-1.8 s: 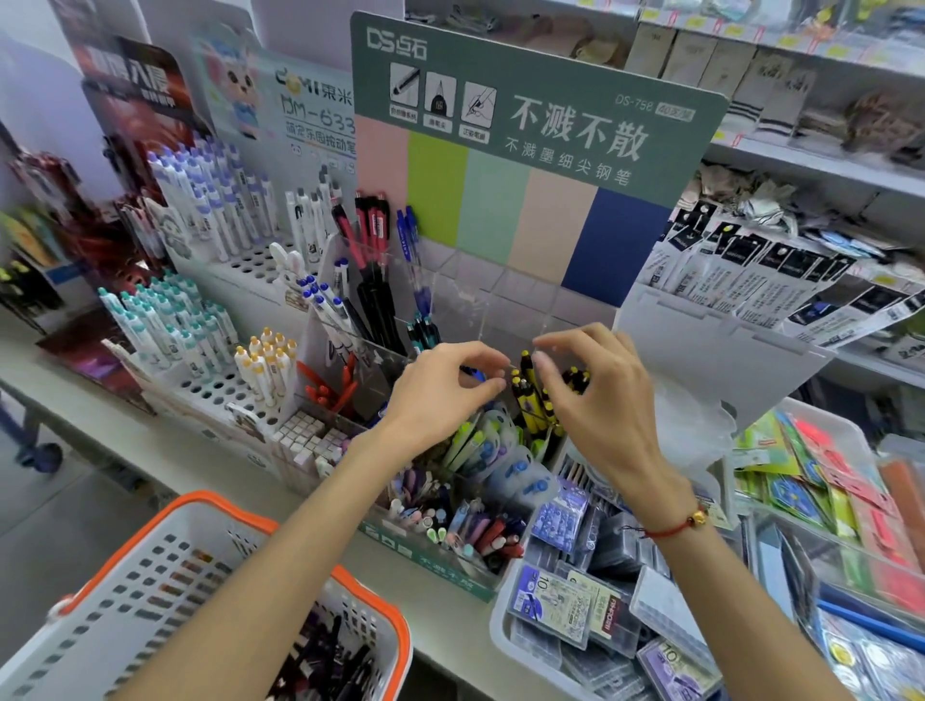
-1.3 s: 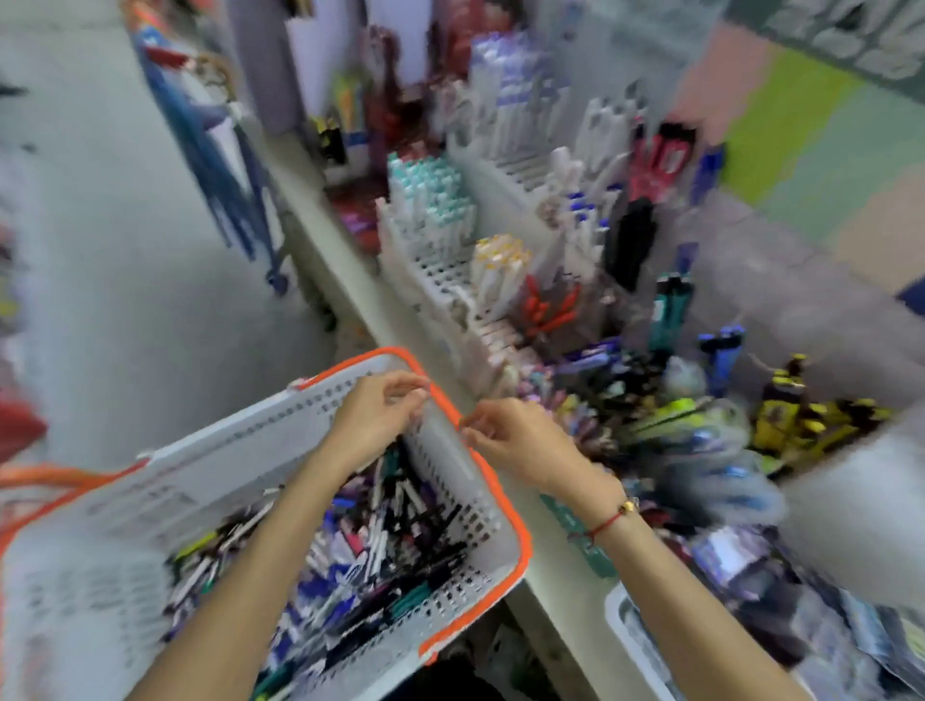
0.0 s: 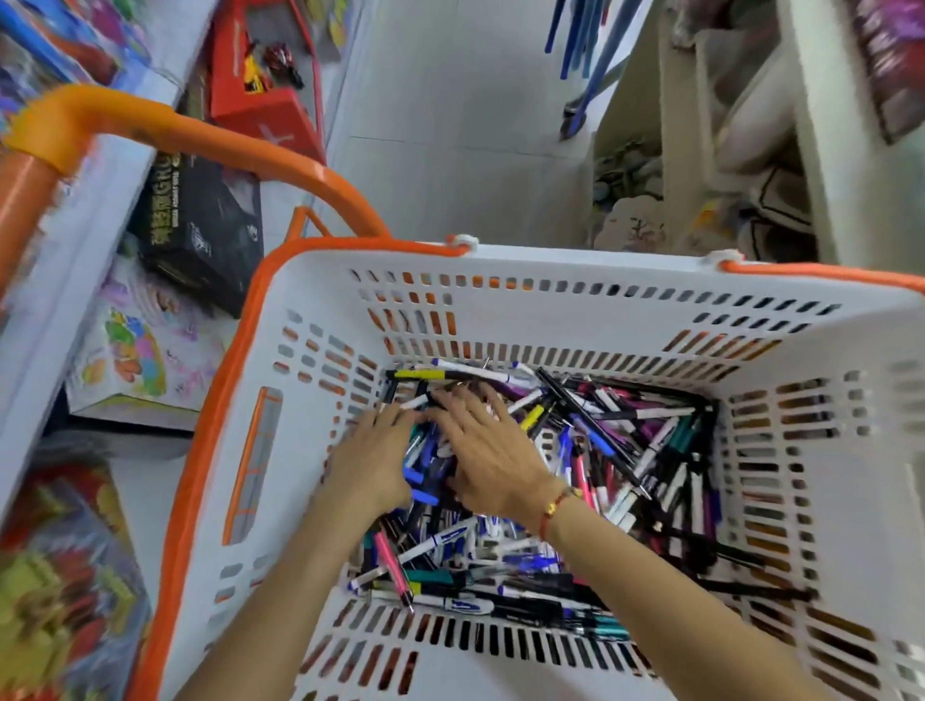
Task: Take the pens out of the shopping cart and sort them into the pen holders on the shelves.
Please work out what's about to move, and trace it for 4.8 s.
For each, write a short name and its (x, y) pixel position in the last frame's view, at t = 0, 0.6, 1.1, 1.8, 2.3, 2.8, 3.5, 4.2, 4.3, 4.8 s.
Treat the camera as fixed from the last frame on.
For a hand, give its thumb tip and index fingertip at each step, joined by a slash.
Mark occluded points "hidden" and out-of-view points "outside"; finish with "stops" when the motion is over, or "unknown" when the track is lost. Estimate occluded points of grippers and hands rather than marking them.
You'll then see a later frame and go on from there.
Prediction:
bunch of blue, teal and white pens: (419, 481) (431, 488) (492, 422) (542, 446) (553, 482) (542, 525) (499, 465) (529, 444) (526, 442) (511, 438)
left hand: (410, 497)/(418, 412) (419, 493)/(408, 464) (538, 448)/(542, 448) (592, 443)/(626, 444) (589, 479)/(588, 496) (589, 493)/(590, 543) (525, 439)/(536, 437) (565, 430)/(573, 438) (556, 426)/(577, 436) (537, 411)/(551, 410)
right hand: (444, 474)/(431, 407) (491, 444)/(452, 409) (604, 494)/(603, 494) (643, 456)/(645, 457) (661, 416)/(641, 450) (596, 487)/(576, 459) (635, 443)/(636, 471) (606, 460)/(601, 463) (574, 478)/(570, 465) (566, 482)/(565, 499)

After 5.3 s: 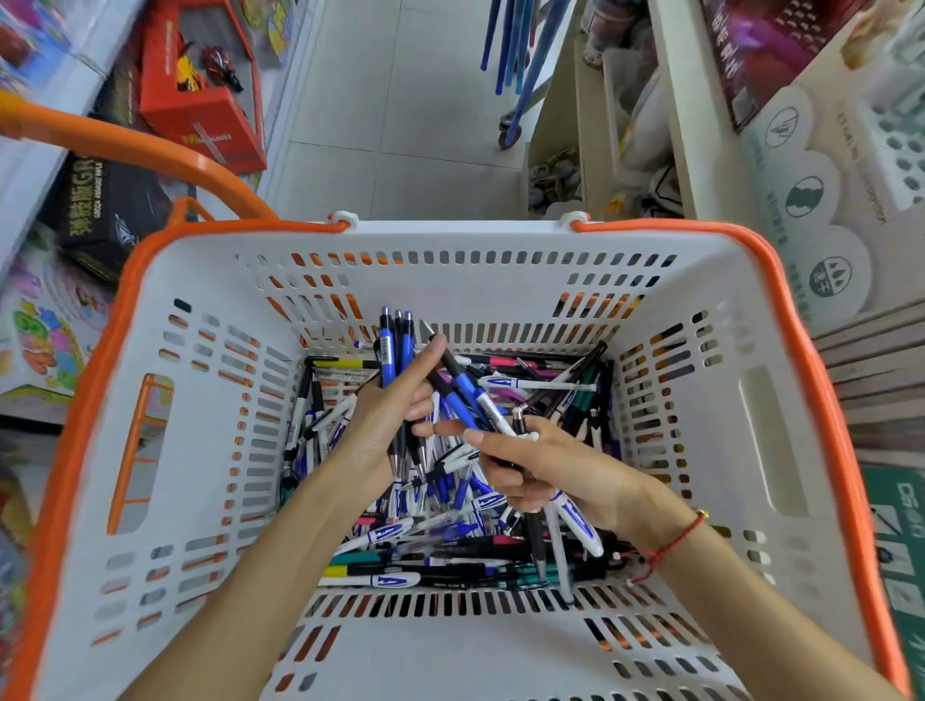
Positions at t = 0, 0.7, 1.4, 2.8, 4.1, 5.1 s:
bunch of blue, teal and white pens: (396, 376) (411, 405) (437, 423) (425, 410) (444, 436) (573, 373)
white pen with blue markings: (575, 520) (641, 494) (578, 432) (445, 417) (477, 446) (603, 435)
white pen with blue markings: hidden hidden hidden (606, 505) (526, 394) (593, 420)
left hand: (448, 339)/(448, 366) (454, 377)/(458, 393) (487, 407)/(492, 419) (476, 396)/(485, 397) (492, 400)/(505, 418) (631, 401)/(626, 400)
right hand: (463, 432)/(453, 455) (515, 436)/(550, 462) (569, 361)/(559, 380) (502, 387)/(522, 422) (539, 409)/(554, 391) (624, 312)/(598, 386)

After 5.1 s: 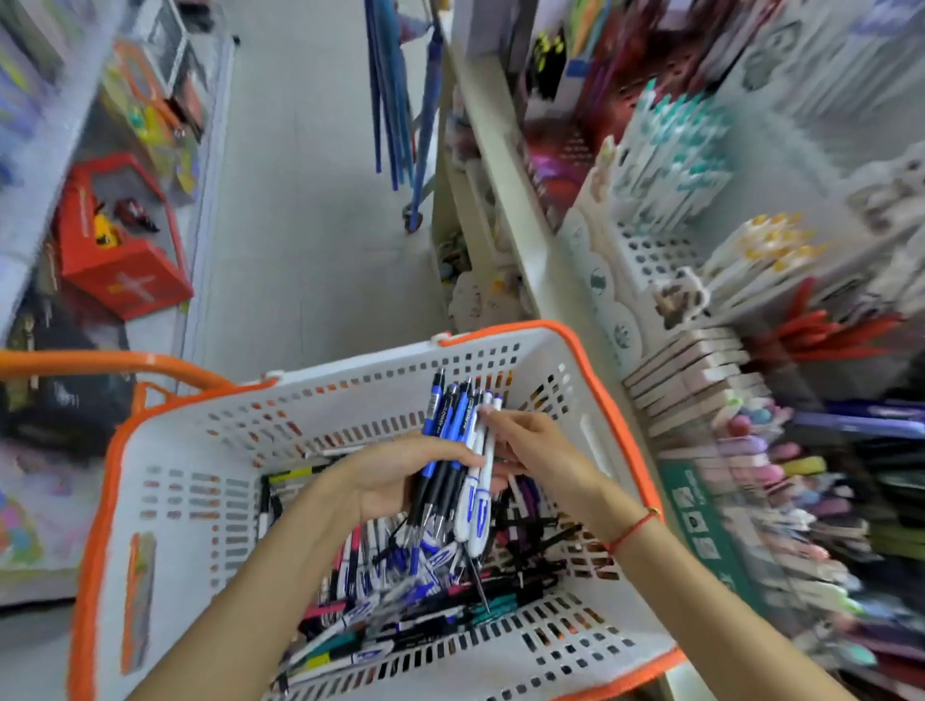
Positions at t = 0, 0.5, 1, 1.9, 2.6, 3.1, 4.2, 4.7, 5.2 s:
bunch of blue, teal and white pens: (448, 455) (630, 376) (859, 346) (846, 281) (864, 266) (854, 274) outside outside outside
white pen with blue markings: (480, 491) (641, 414) outside outside hidden hidden hidden hidden hidden
white pen with blue markings: (467, 484) (628, 416) (890, 394) (875, 309) outside outside hidden hidden hidden
blue pen with black grip: hidden hidden hidden hidden hidden (881, 278) outside outside hidden
left hand: (488, 465)/(486, 464) (698, 383)/(685, 402) outside outside/(919, 290) outside (917, 262)/outside outside outside outside
right hand: (477, 403)/(478, 453) (691, 327)/(691, 374) outside outside outside outside outside outside outside

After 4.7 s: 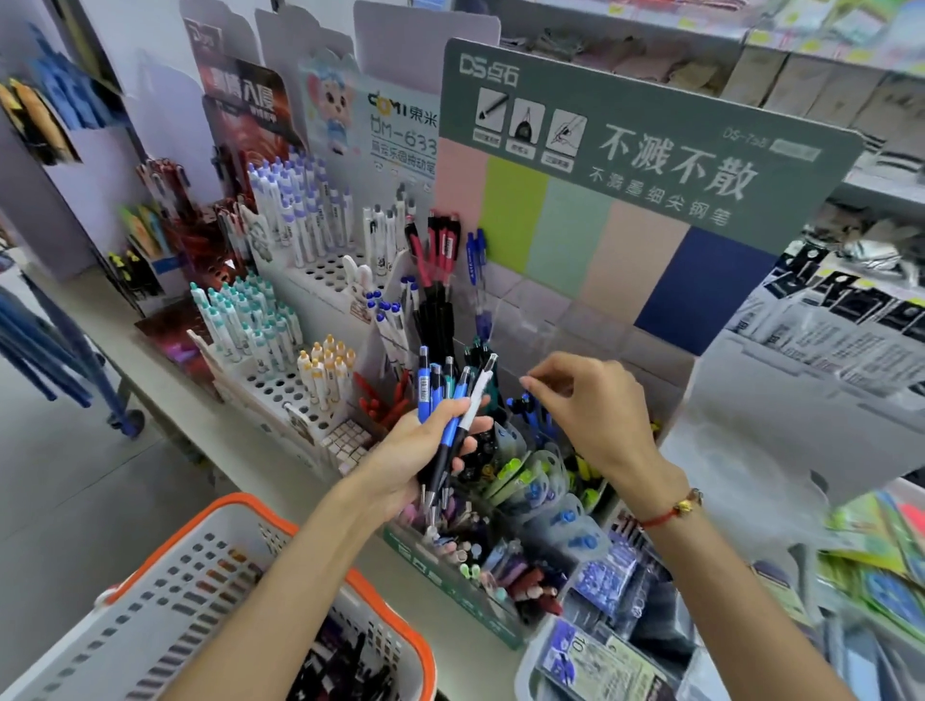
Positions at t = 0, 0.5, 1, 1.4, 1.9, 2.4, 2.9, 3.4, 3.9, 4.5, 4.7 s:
bunch of blue, teal and white pens: (441, 419) (470, 432) (440, 411) (429, 401) (449, 396) (447, 409) (447, 393) (443, 404) (420, 396) (456, 396) (426, 402)
white pen with black grip: (465, 419) (504, 426) (589, 277) (522, 316) (526, 302) stops
blue pen with black grip: hidden hidden hidden (446, 401) (471, 387) (587, 321) (539, 408) hidden hidden hidden hidden
teal pen with black grip: hidden hidden hidden hidden hidden (461, 399) (471, 384) (507, 367) (493, 383) hidden hidden
blue pen with black grip: hidden hidden hidden hidden hidden hidden hidden (461, 425) (432, 406) (502, 385) (574, 349)
teal pen with black grip: hidden hidden hidden hidden hidden hidden hidden hidden hidden (463, 396) (433, 402)
blue pen with black grip: hidden hidden hidden hidden hidden hidden hidden hidden hidden (450, 388) (422, 394)
left hand: (470, 398)/(489, 399) (503, 401)/(526, 402) (470, 375)/(488, 373) (459, 363)/(476, 358) (483, 362)/(504, 375) (471, 374)/(488, 378) (476, 377)/(481, 387) (463, 368)/(491, 367) (432, 377)/(443, 384) (483, 370)/(512, 369) (455, 375)/(480, 371)
right hand: (522, 375)/(528, 376) (529, 362)/(521, 350) (639, 267)/(655, 246) (522, 267)/(521, 250) (484, 326)/(482, 329) (619, 289)/(628, 261) (533, 358)/(540, 370) (528, 315)/(549, 299) (490, 353)/(500, 342) (517, 333)/(515, 326) (603, 301)/(626, 286)

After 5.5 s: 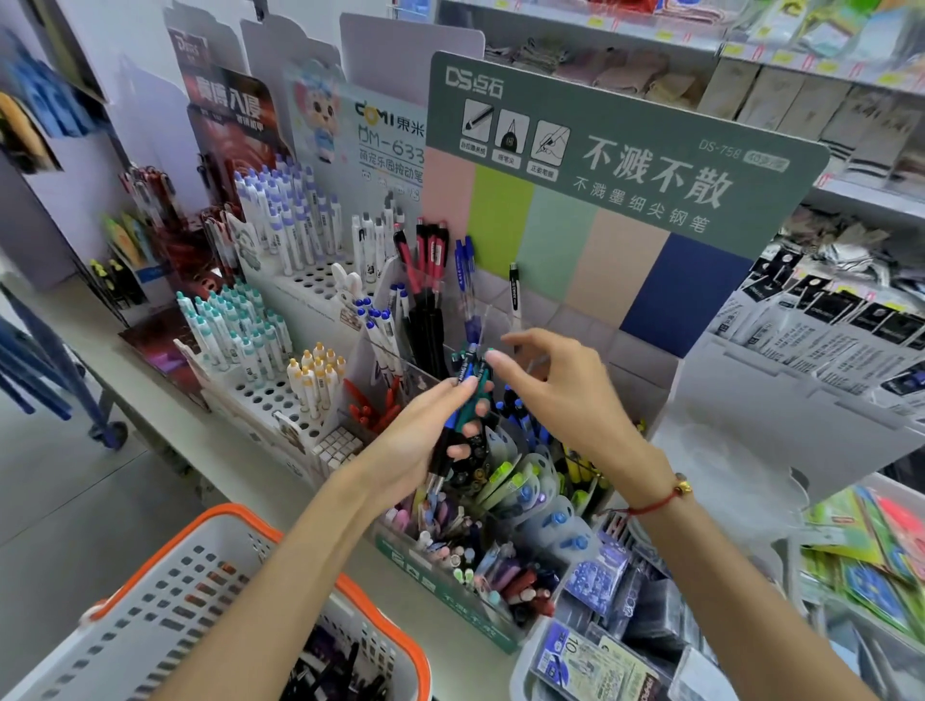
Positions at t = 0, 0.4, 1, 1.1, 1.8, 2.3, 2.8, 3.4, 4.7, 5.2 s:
bunch of blue, teal and white pens: (462, 402) (406, 399) hidden hidden hidden hidden hidden hidden hidden hidden
teal pen with black grip: (471, 397) (508, 333) (473, 385) hidden hidden hidden hidden hidden hidden hidden
blue pen with black grip: (455, 402) (406, 399) (416, 388) (449, 385) (547, 400) (526, 413) (526, 413) hidden hidden hidden
left hand: (476, 378)/(494, 390) (413, 360)/(441, 353) (420, 372)/(443, 367) (452, 376)/(468, 363) (529, 404)/(518, 393) (495, 411)/(506, 382) (222, 578)/(225, 556) outside outside outside
right hand: (492, 347)/(496, 341) (544, 306)/(562, 279) (470, 346)/(470, 331) (467, 340)/(468, 324) (547, 360)/(567, 350) (534, 373)/(527, 362) (289, 567)/(287, 567) outside outside outside

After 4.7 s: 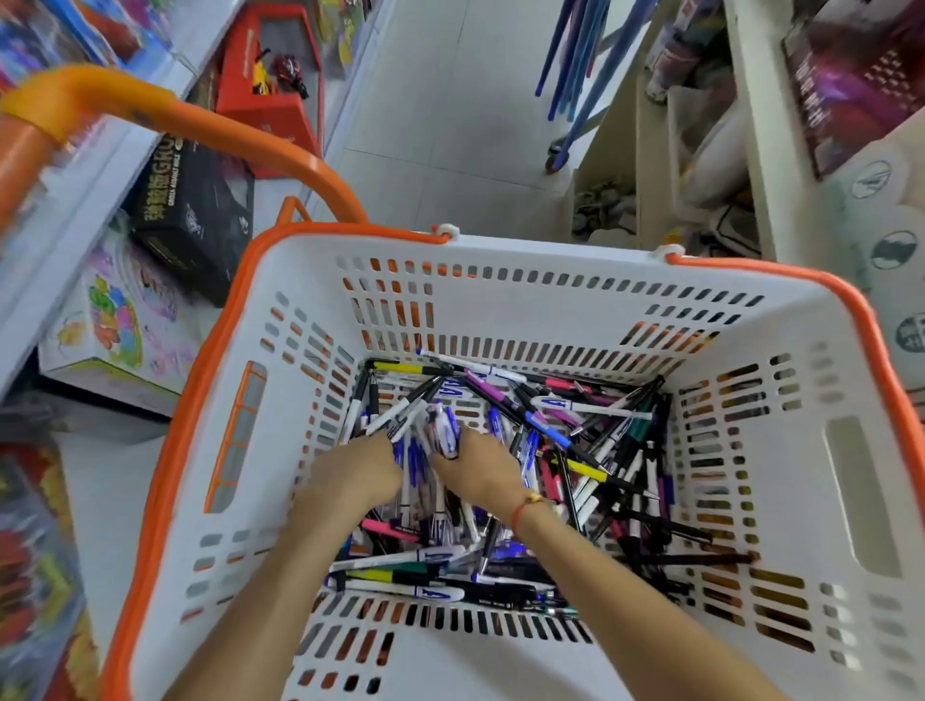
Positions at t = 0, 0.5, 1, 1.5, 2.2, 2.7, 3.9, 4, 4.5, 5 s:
bunch of white, blue and pink pens: (441, 434) (549, 430) (545, 425) (536, 420) (510, 407) (510, 417) (502, 412) (495, 412) (475, 381) (531, 412)
pink pen with black grip: hidden (576, 424) (580, 417) (584, 411) (579, 423) (563, 427) (518, 421) (513, 417) (495, 357) (551, 400)
white pen with blue markings: hidden (586, 435) (591, 427) (595, 428) (595, 438) (584, 437) (610, 395) (621, 368) (501, 389) (541, 442)
left hand: (378, 464)/(378, 469) (537, 399)/(553, 409) (541, 446)/(543, 463) (522, 438)/(542, 439) (528, 412)/(544, 420) (545, 425)/(541, 437) (531, 416)/(544, 425) (529, 416)/(542, 417) (509, 379)/(514, 396) (557, 427)/(568, 426)
right hand: (428, 451)/(453, 464) (544, 387)/(528, 417) (544, 373)/(526, 398) (540, 393)/(527, 398) (537, 405)/(523, 401) (532, 405)/(525, 414) (604, 342)/(573, 381) (614, 331)/(599, 388) (490, 426)/(487, 394) (570, 365)/(529, 395)

